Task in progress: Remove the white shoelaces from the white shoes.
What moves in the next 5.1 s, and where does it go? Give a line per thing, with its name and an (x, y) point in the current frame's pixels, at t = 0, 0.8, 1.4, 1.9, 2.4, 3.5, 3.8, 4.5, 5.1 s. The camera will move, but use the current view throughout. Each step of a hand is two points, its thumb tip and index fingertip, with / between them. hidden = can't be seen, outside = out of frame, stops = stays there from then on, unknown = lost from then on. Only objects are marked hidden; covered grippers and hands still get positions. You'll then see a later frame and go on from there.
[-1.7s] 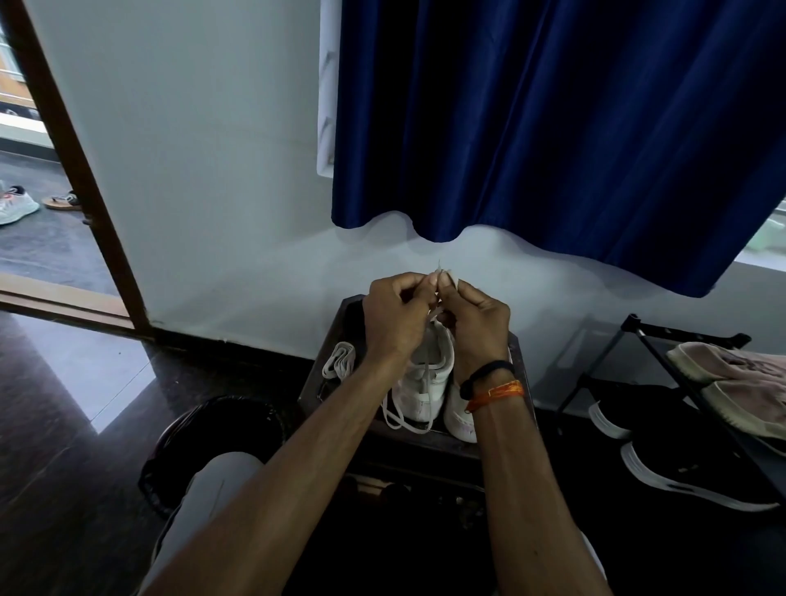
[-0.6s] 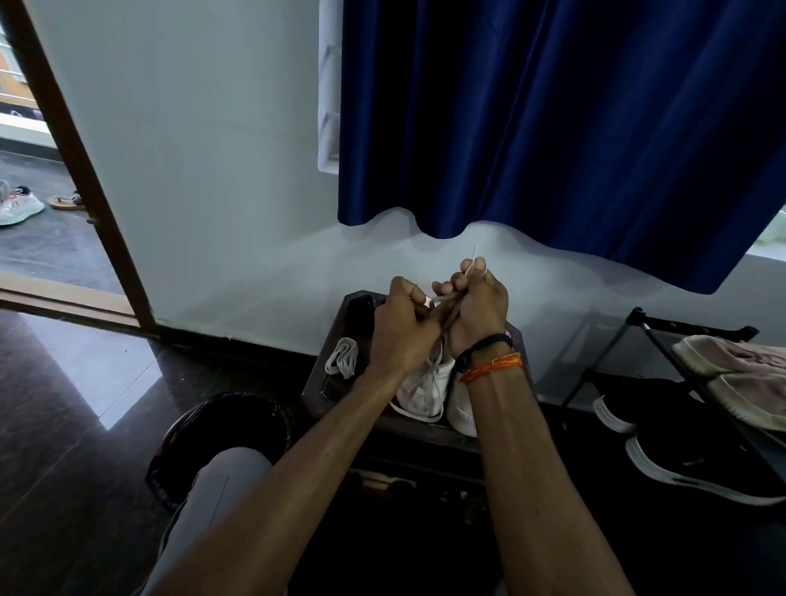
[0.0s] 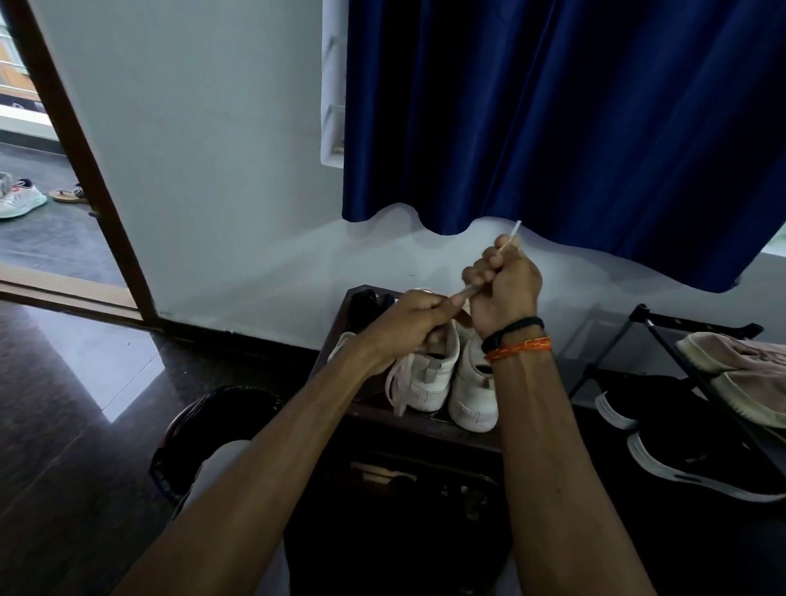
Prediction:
white shoelace: (464, 295) (395, 286) (389, 284) (390, 279) (405, 310) hidden hidden hidden (376, 354)
left hand: (464, 296)/(465, 329) (408, 227)/(412, 259) (389, 239)/(403, 257) (382, 243)/(390, 260) (387, 281)/(387, 297) (350, 322)/(365, 327) (343, 334)/(342, 336) (346, 350)/(337, 348) (328, 328)/(325, 335)
right hand: (506, 245)/(495, 246) (410, 248)/(394, 270) (410, 269)/(393, 293) (389, 285)/(382, 313) (419, 283)/(402, 301) (362, 283)/(349, 309) (368, 320)/(371, 326) (354, 332)/(369, 326) (396, 318)/(391, 319)

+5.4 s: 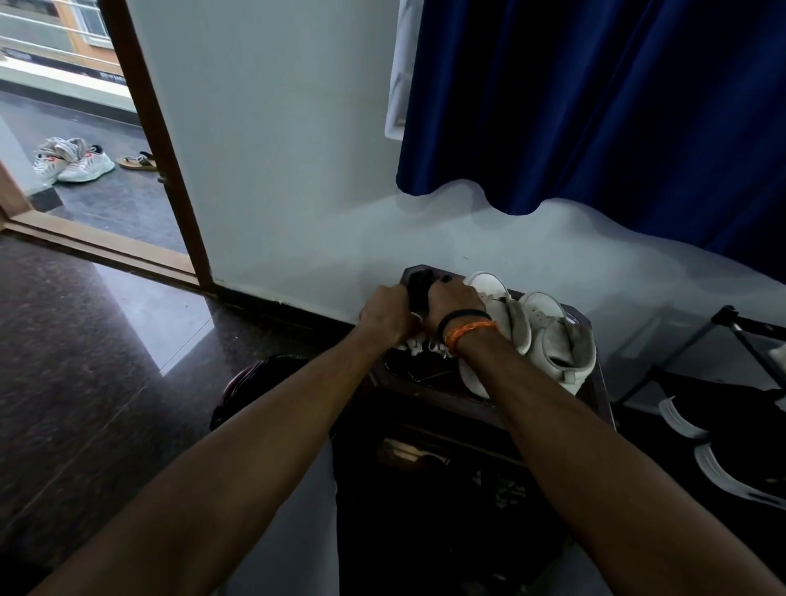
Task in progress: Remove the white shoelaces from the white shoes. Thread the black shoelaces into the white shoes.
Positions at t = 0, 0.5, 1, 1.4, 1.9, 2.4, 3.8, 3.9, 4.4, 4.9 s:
white shoelace: (438, 349) (416, 331) (394, 312) (298, 317) (279, 401) (288, 418) hidden hidden hidden hidden
white shoelace: (410, 344) (397, 336) (374, 319) (283, 333) (263, 407) (272, 424) hidden hidden hidden hidden
left hand: (419, 320)/(400, 312) (405, 318)/(389, 311) (377, 310)/(369, 318) (287, 323)/(282, 325) (270, 392)/(244, 397) (273, 407)/(260, 408) (394, 280)/(400, 285) (399, 278)/(402, 283) (455, 278)/(438, 272) (452, 280)/(435, 278)
right hand: (422, 307)/(434, 300) (427, 313)/(436, 308) (388, 307)/(396, 312) (290, 316)/(295, 321) (272, 392)/(281, 397) (283, 410)/(293, 415) (412, 286)/(409, 289) (433, 280)/(431, 278) (483, 266)/(477, 255) (488, 263)/(482, 252)

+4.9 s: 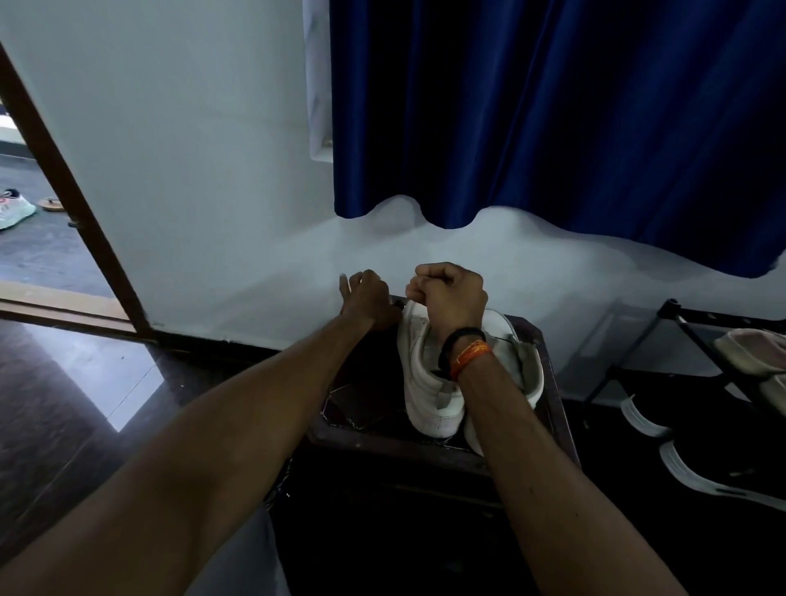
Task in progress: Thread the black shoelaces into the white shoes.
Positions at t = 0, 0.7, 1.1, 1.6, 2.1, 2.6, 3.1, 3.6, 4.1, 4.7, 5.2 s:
black shoelace: hidden (435, 286) (459, 307) (473, 308) (476, 301) (464, 274) (505, 320) (485, 308) (499, 308) (510, 292) (502, 294)
left hand: (395, 304)/(377, 303) (441, 284)/(438, 283) (459, 300)/(452, 302) (469, 289)/(450, 287) (469, 278)/(488, 257) (454, 231)/(463, 234) (437, 245)/(451, 259) (502, 255)/(523, 241) (497, 247)/(494, 250) (464, 285)/(471, 274) (501, 227)/(499, 236)
right hand: (423, 287)/(415, 276) (441, 268)/(438, 266) (470, 297)/(464, 300) (494, 314)/(481, 297) (483, 276)/(468, 275) (498, 307)/(488, 300) (589, 270)/(575, 263) (498, 282)/(498, 269) (548, 263)/(532, 255) (558, 241)/(546, 227) (546, 247)/(539, 236)

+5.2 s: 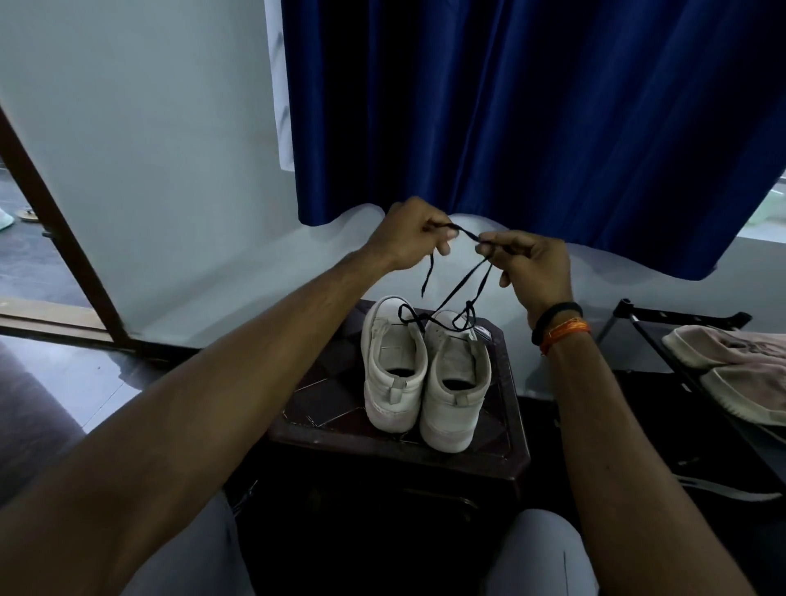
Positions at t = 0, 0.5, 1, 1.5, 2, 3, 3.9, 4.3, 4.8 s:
black shoelace: (454, 295) (440, 306) (429, 310) (441, 313) (435, 319) (431, 320) (424, 324) stops
left hand: (451, 233)/(451, 241) (450, 252)/(446, 261) (407, 310)/(408, 316) (428, 307)/(438, 318) (419, 292)/(424, 274) (416, 298)/(414, 288) (401, 327)/(396, 325) (406, 324)/(410, 316) (397, 321)/(408, 320)
right hand: (492, 251)/(485, 240) (451, 259)/(447, 261) (447, 314)/(440, 309) (448, 284)/(431, 266) (420, 291)/(416, 299) (430, 294)/(423, 291) (428, 319)/(423, 322) stops

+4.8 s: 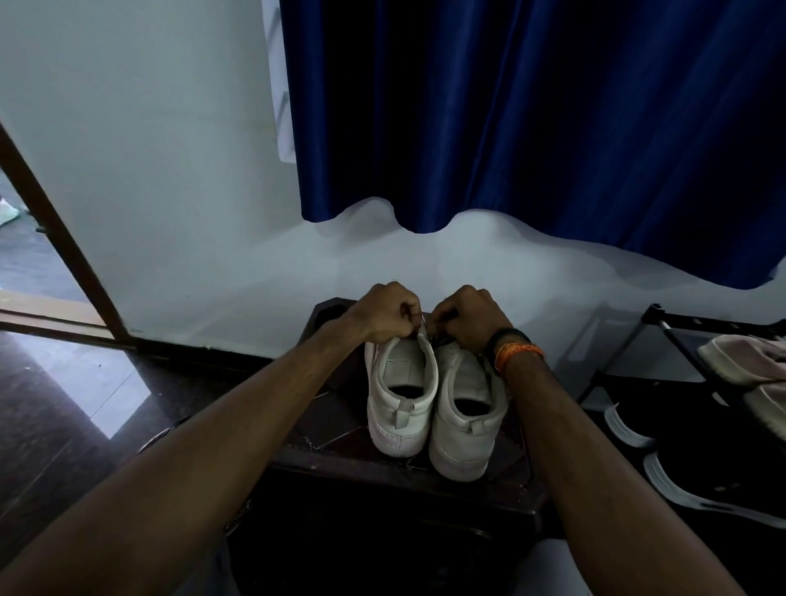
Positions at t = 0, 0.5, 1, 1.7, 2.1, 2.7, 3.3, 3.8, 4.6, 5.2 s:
black shoelace: (431, 331) (406, 314) (403, 319) (386, 327) (385, 326) (384, 325) (384, 325) (383, 321) (382, 314) (377, 298)
left hand: (404, 328)/(417, 328) (388, 312)/(395, 309) (400, 338)/(384, 326) (383, 336)/(389, 322) (384, 334)/(384, 327) (380, 333)/(384, 321) (381, 333)/(385, 327) (373, 324)/(384, 324) (368, 311)/(378, 317) (347, 235)/(356, 231)
right hand: (443, 328)/(431, 326) (417, 320)/(402, 307) (416, 324)/(403, 322) (387, 333)/(399, 321) (387, 333)/(397, 317) (395, 323)/(387, 319) (401, 322)/(396, 308) (401, 321)/(400, 312) (400, 325)/(401, 324) (403, 340)/(380, 334)

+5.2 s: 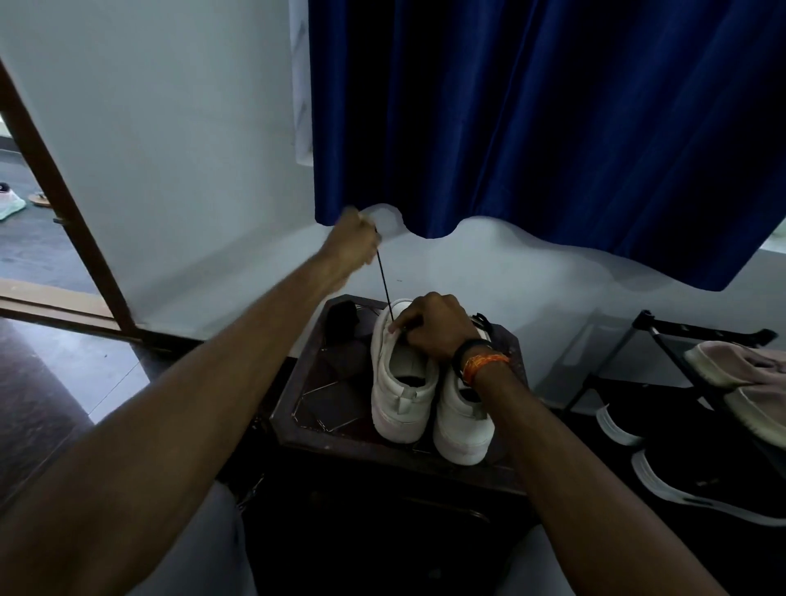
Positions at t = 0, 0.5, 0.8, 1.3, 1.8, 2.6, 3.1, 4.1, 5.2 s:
black shoelace: (387, 295) (385, 295) (418, 314) (407, 297) (409, 283) (431, 302) (422, 297) (425, 295) (409, 260)
left hand: (361, 235)/(370, 232) (412, 239)/(411, 231) (424, 296)/(427, 281) (446, 263)/(440, 254) (418, 316)/(418, 317) (443, 240)/(456, 229) (446, 195)/(445, 200) (444, 200)/(440, 207) (390, 150)/(398, 164)
right hand: (411, 334)/(390, 328) (431, 312)/(423, 302) (480, 314)/(458, 308) (415, 288)/(414, 296) (426, 243)/(418, 252) (435, 244)/(436, 262) (456, 294)/(466, 298) (484, 251)/(481, 266) (490, 249)/(482, 266)

